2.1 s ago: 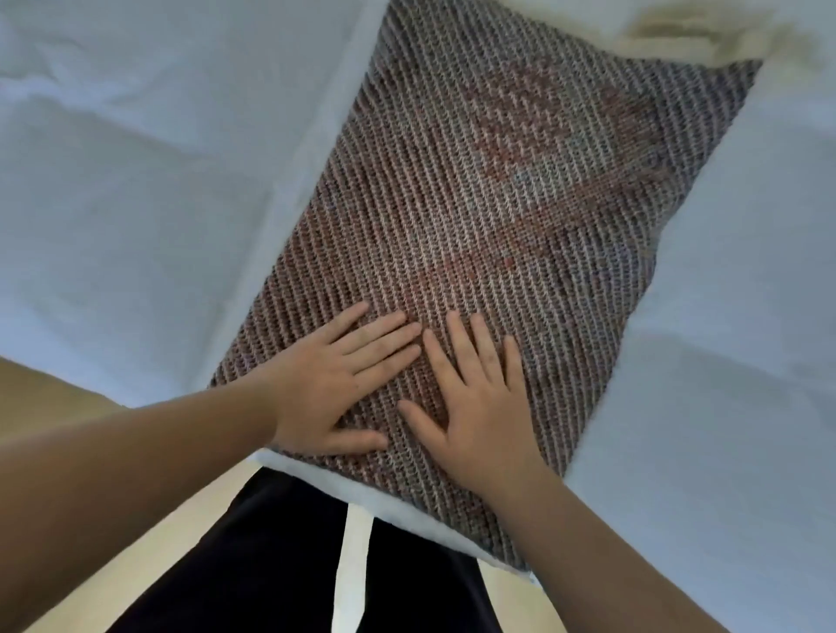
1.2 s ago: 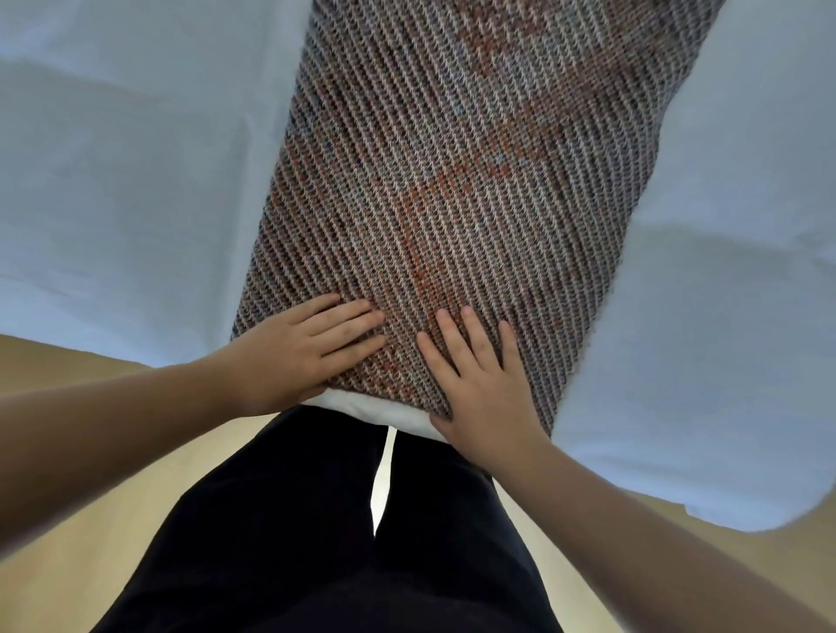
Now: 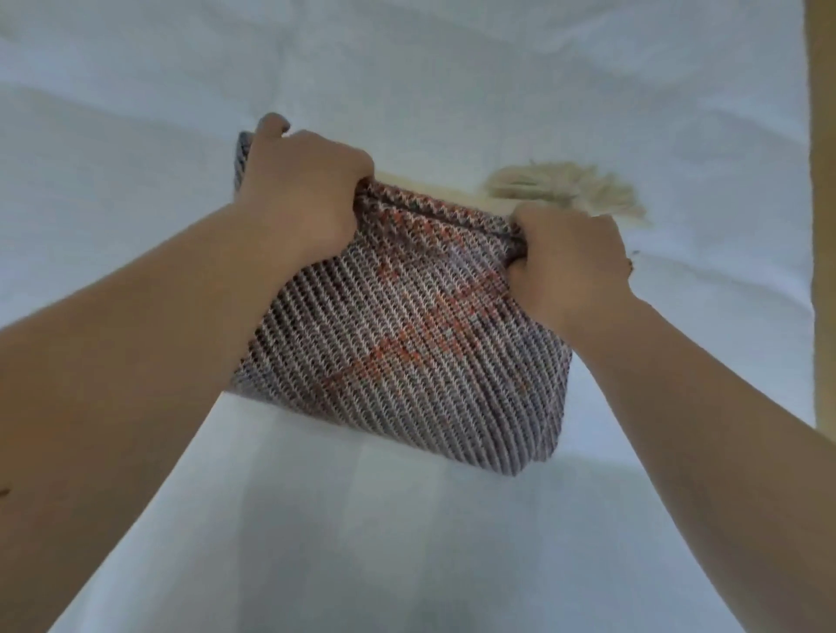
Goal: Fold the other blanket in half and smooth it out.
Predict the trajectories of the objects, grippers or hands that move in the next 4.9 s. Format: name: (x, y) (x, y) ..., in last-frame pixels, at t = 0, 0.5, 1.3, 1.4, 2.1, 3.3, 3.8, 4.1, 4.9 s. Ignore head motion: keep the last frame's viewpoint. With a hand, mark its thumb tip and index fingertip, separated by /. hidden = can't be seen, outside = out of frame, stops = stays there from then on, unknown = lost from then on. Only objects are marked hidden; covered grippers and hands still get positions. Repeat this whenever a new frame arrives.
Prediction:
grey and orange knitted blanket: (411, 320) (417, 291) (417, 291) (417, 291) (417, 291) (397, 282) (461, 284) (522, 312) (514, 317)
left hand: (332, 189)/(356, 193) (408, 254)/(401, 195) (409, 248)/(391, 190) (408, 247)/(390, 190) (397, 236)/(372, 173) (332, 236)/(322, 241) (497, 218)/(463, 205) (568, 305)/(571, 293) (524, 288)/(497, 241)
right hand: (533, 245)/(527, 239) (421, 278)/(447, 233) (440, 243)/(460, 197) (440, 244)/(459, 198) (463, 235)/(501, 190) (353, 279)/(394, 220) (520, 248)/(478, 253) unknown

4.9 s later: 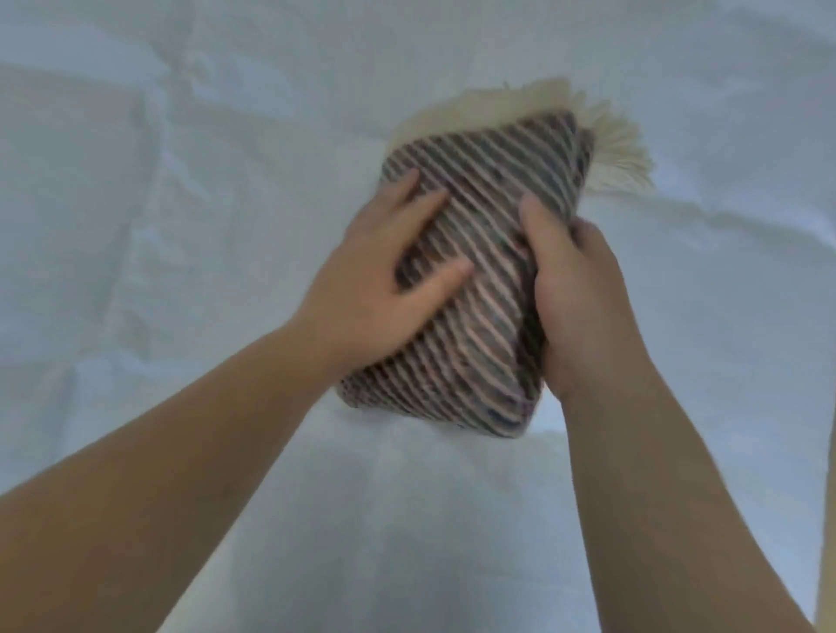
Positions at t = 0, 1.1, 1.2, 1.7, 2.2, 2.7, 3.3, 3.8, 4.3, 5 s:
grey and orange knitted blanket: (470, 281) (365, 259) (365, 259) (358, 268) (333, 273) (341, 273) (321, 325) (327, 327) stops
left hand: (469, 246)/(445, 189) (306, 248)/(299, 181) (305, 247)/(296, 179) (235, 199)/(213, 225) (197, 114)/(193, 119) (185, 143)/(181, 153) (173, 382)/(163, 373) (275, 405)/(270, 337) (289, 298)/(277, 227) (279, 240)/(250, 205)
right hand: (516, 192)/(513, 201) (403, 233)/(457, 173) (409, 232)/(468, 172) (453, 241)/(530, 204) (456, 183)/(540, 135) (510, 143)/(550, 140) (481, 399)/(504, 399) (358, 397)/(399, 336) (378, 299)/(430, 236) (316, 262)/(342, 174)

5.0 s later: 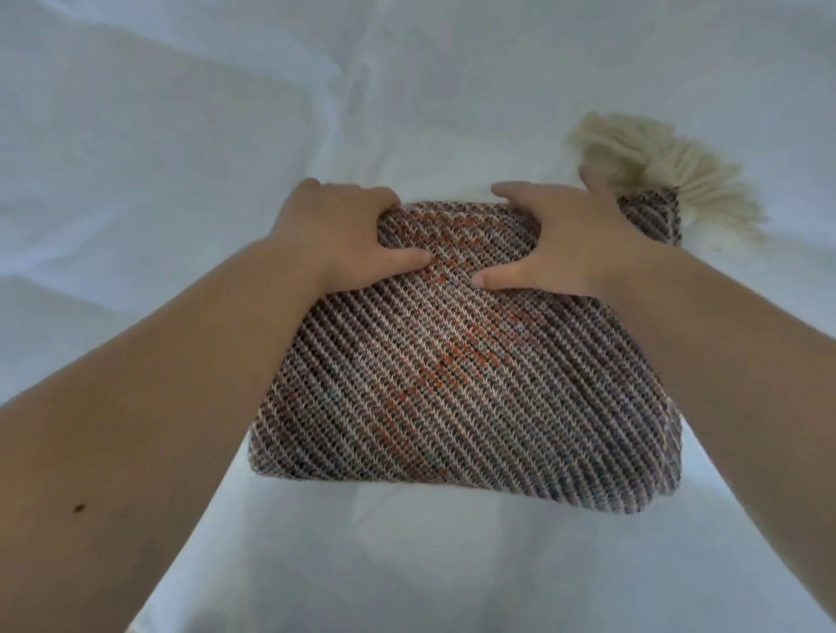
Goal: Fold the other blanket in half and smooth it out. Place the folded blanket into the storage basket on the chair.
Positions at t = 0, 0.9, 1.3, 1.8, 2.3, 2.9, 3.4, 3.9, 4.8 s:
grey and orange knitted blanket: (464, 346) (450, 364) (260, 584) hidden hidden hidden hidden hidden hidden
left hand: (435, 249)/(397, 210) (321, 367)/(320, 365) outside/(48, 531) unknown
right hand: (469, 275)/(493, 188) (558, 374)/(589, 363) (441, 591)/(495, 531) unknown

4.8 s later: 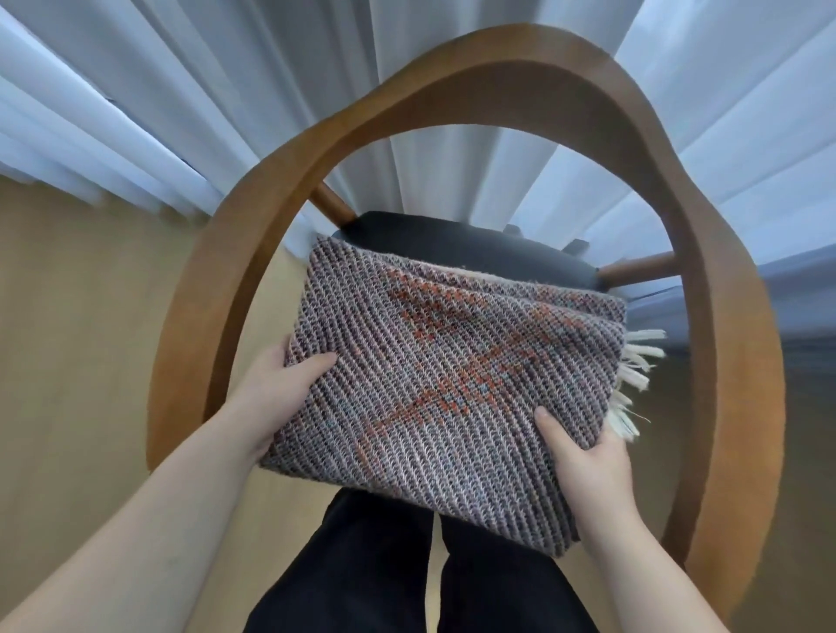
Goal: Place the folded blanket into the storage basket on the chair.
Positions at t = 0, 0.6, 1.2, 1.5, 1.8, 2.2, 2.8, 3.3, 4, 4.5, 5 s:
left hand: (338, 351)/(331, 342) (400, 324)/(384, 272) (403, 331)/(387, 287) (401, 335)/(387, 291) (436, 364)/(444, 308) (433, 358)/(436, 303) (423, 346)/(405, 291) (422, 347)/(402, 297) (413, 379)/(394, 315) (419, 379)/(400, 315) (412, 435)/(414, 359)
right hand: (535, 412)/(551, 400) (517, 358)/(575, 310) (510, 348)/(558, 318) (520, 352)/(561, 327) (506, 351)/(548, 318) (526, 341)/(557, 320) (508, 343)/(557, 312) (517, 339)/(557, 319) (492, 367)/(537, 327) (451, 420)/(491, 365) (461, 415)/(514, 357)

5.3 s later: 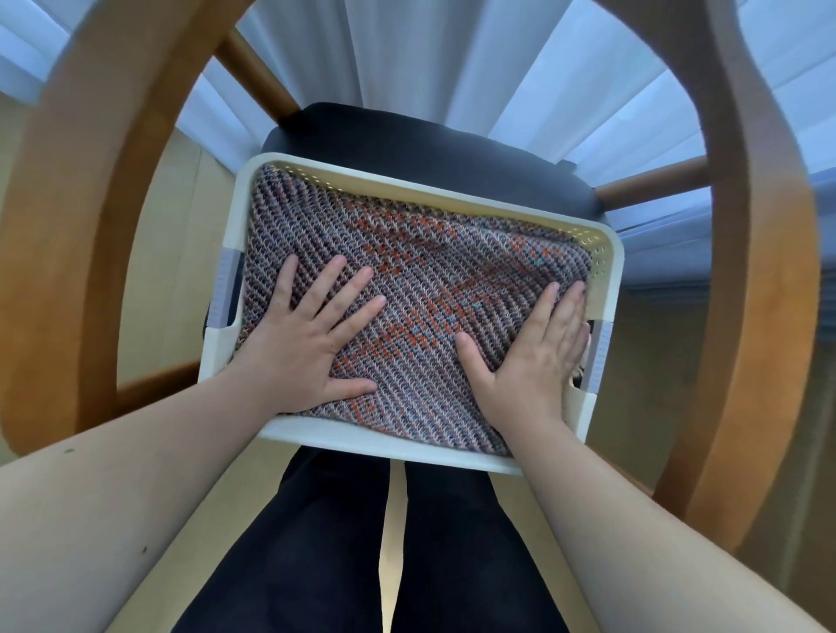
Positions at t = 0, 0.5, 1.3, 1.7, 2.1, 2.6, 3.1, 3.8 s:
left hand: (377, 379)/(375, 291) (380, 377)/(375, 283) (382, 271)/(356, 213) (370, 275)/(337, 196) (387, 349)/(366, 249) (378, 375)/(373, 285) (389, 379)/(383, 283) (387, 284)/(353, 188)
right hand: (460, 329)/(556, 280) (462, 327)/(556, 276) (476, 279)/(544, 233) (478, 290)/(556, 247) (451, 335)/(530, 262) (432, 370)/(511, 289) (440, 351)/(526, 281) (464, 297)/(544, 224)

